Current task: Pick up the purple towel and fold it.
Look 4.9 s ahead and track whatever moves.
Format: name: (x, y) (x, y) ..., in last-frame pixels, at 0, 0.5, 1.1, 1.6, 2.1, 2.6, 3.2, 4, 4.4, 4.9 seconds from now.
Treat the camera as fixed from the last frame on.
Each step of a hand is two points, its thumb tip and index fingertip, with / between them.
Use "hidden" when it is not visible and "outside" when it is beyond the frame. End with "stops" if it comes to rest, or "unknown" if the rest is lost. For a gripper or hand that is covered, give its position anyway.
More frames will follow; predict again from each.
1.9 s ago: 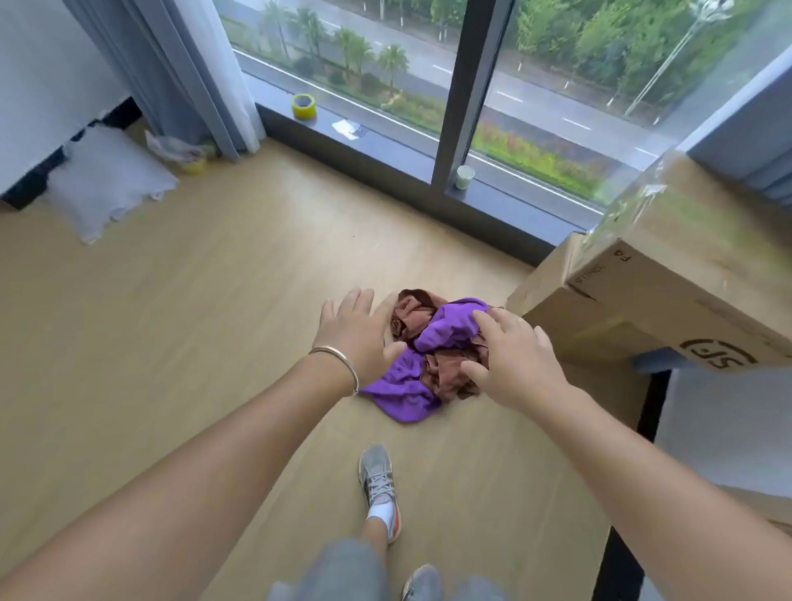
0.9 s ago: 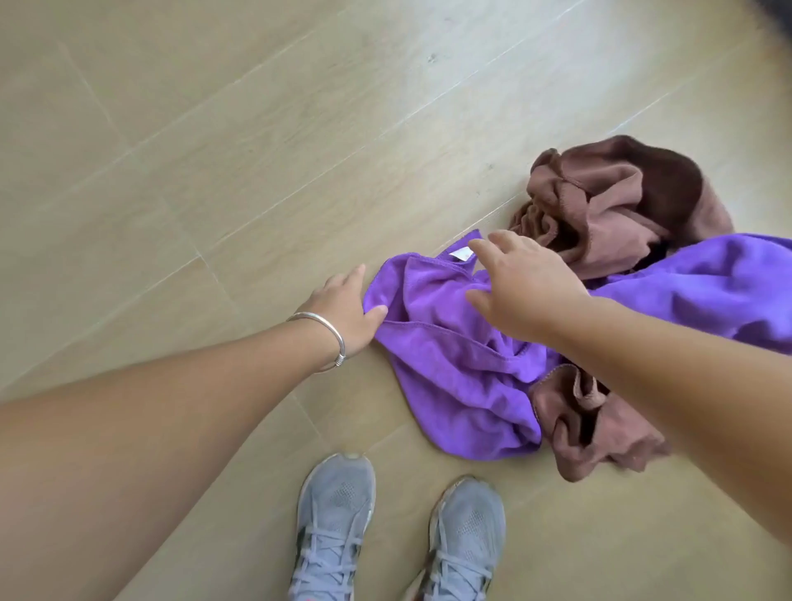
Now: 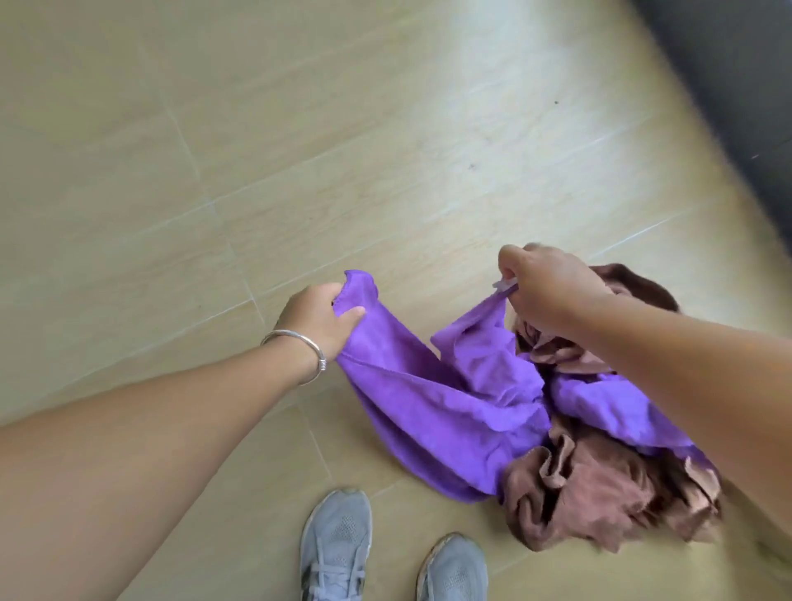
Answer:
purple towel: (489, 357) (448, 181) hidden outside outside outside hidden (76, 515) (127, 486) (174, 432)
purple towel: (421, 415) (306, 312) (291, 329) stops
left hand: (357, 306)/(339, 319) outside unknown

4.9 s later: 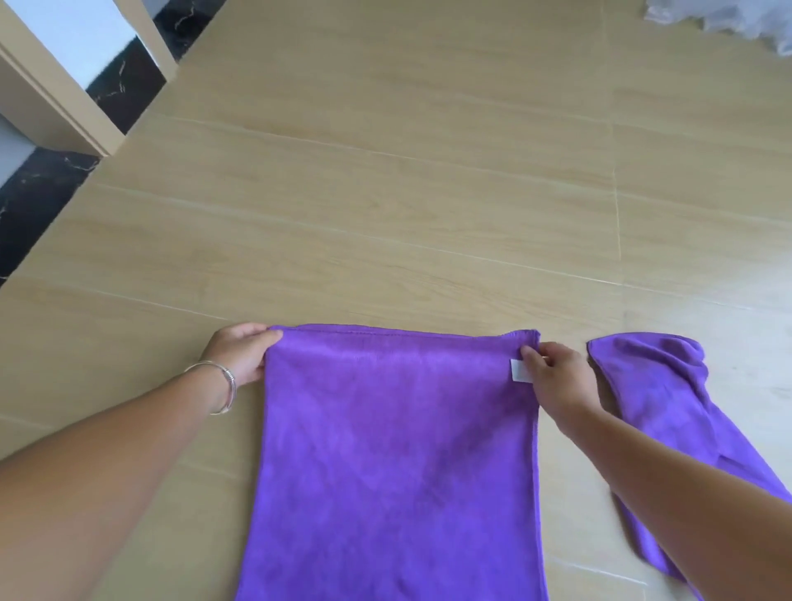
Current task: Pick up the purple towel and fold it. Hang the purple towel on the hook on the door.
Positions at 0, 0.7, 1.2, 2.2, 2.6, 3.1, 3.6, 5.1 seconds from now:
purple towel: (396, 465) (409, 438) (412, 401) (442, 428) hidden hidden hidden hidden
left hand: (282, 334)/(280, 332) (369, 416)/(365, 371) (352, 493)/(354, 428) (163, 443)/(260, 398) unknown
right hand: (527, 349)/(527, 369) (462, 432)/(465, 387) (470, 509)/(463, 441) (744, 458)/(661, 440) unknown

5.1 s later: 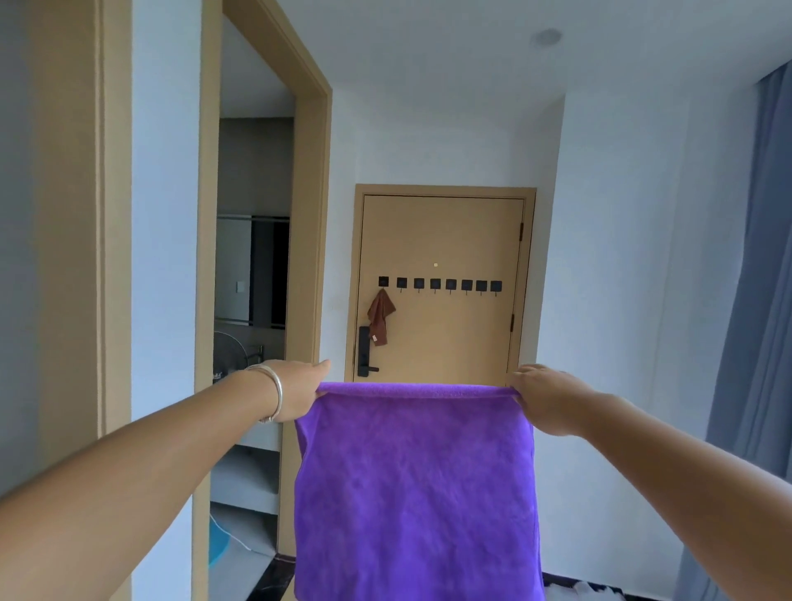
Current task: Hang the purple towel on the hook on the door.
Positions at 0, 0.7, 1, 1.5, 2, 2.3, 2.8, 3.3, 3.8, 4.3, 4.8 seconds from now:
purple towel: (417, 493) (413, 379) (434, 351) (420, 336) (389, 314) (387, 312) (399, 303) (400, 299) (389, 286) (391, 284) (394, 292)
left hand: (312, 387)/(328, 362) (338, 354)/(340, 345) (364, 334)/(358, 329) (367, 330)/(365, 327) (358, 315)/(357, 314) (357, 316)/(356, 314) (367, 303)/(365, 301) (372, 301)/(376, 300) (381, 291)/(387, 287) (391, 289)/(384, 291) (392, 303)/(395, 296)
right hand: (516, 385)/(514, 397) (474, 353)/(468, 360) (477, 335)/(470, 339) (458, 330)/(455, 336) (433, 316)/(432, 321) (426, 315)/(424, 321) (429, 303)/(427, 307) (429, 302)/(426, 305) (423, 291)/(417, 292) (416, 290)/(407, 289) (406, 305)/(405, 301)

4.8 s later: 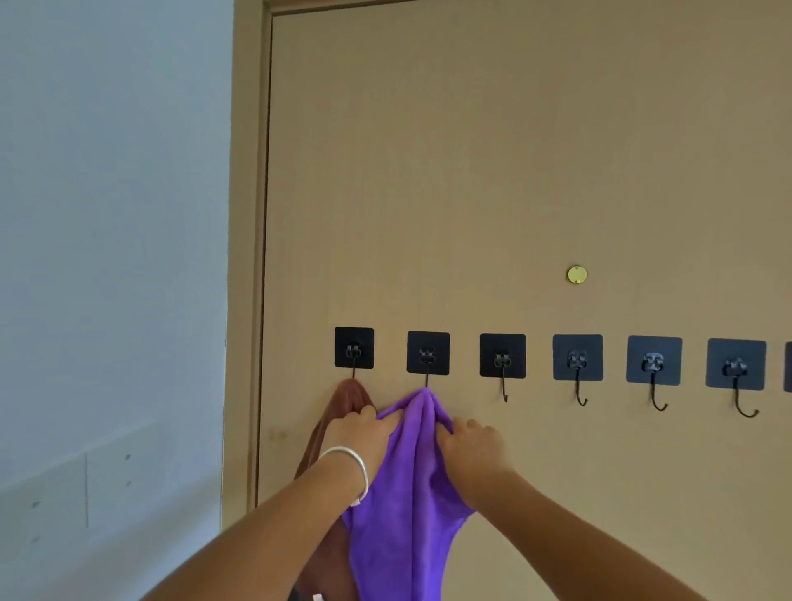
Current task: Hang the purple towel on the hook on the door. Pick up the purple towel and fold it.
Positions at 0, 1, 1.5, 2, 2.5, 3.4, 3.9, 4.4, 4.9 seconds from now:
purple towel: (408, 502) (611, 492) (611, 492) hidden hidden hidden hidden hidden hidden
left hand: (392, 445)/(402, 406) (535, 402)/(543, 346) outside outside unknown
right hand: (451, 453)/(444, 425) (641, 409)/(640, 374) outside unknown

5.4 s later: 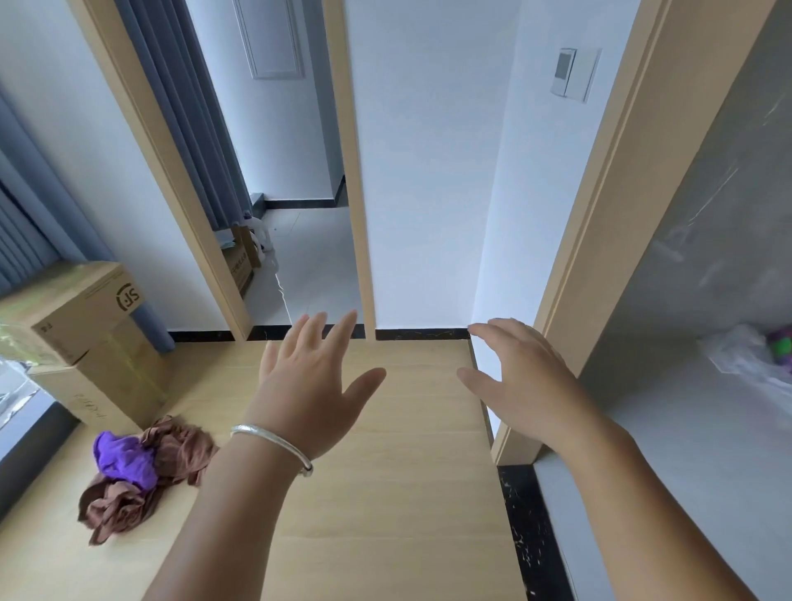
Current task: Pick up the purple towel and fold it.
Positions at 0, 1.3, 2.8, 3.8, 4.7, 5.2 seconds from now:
purple towel: (201, 581) (201, 581) (201, 581) (201, 581) (182, 590) (153, 584)
left hand: (382, 362)/(351, 301) (289, 196)/(268, 181) (72, 397)/(19, 425) (218, 533)/(212, 554) (207, 562)/(198, 580) outside
right hand: (461, 362)/(468, 320) (324, 194)/(321, 182) (97, 366)/(54, 379) (199, 516)/(176, 546) (176, 546)/(171, 562) (155, 579)/outside

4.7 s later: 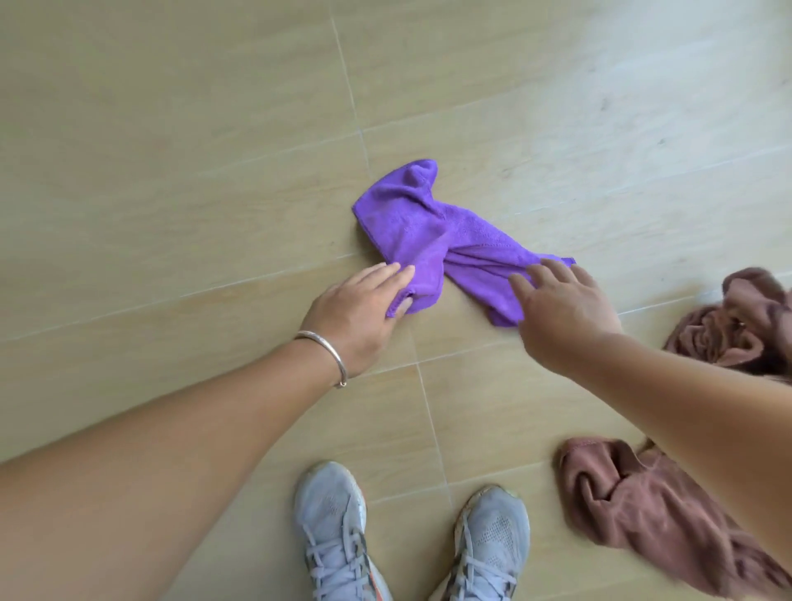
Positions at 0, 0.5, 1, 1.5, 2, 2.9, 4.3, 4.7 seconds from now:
purple towel: (445, 242) hidden hidden hidden hidden hidden (240, 467) (311, 515)
right hand: (524, 311)/(514, 280) outside unknown

